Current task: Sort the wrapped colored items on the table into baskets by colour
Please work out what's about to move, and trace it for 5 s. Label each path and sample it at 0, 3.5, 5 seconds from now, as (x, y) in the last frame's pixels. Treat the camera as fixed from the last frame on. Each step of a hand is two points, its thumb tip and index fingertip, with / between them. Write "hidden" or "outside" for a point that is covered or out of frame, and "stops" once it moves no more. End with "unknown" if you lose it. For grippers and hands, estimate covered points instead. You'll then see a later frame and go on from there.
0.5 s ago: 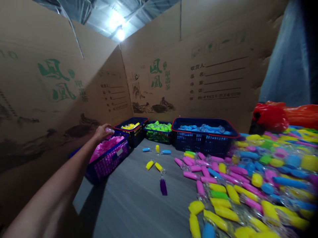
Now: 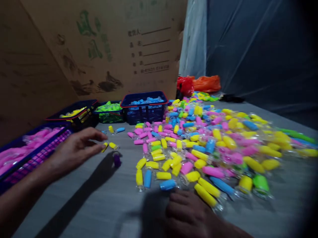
pink wrapped item: hidden (136, 140) (188, 192)
left hand: (107, 145)/(107, 142) (135, 143)/(135, 140) (158, 175)/(156, 162)
right hand: (164, 222)/(166, 229) (171, 207)/(163, 199) (183, 192)/(176, 186)

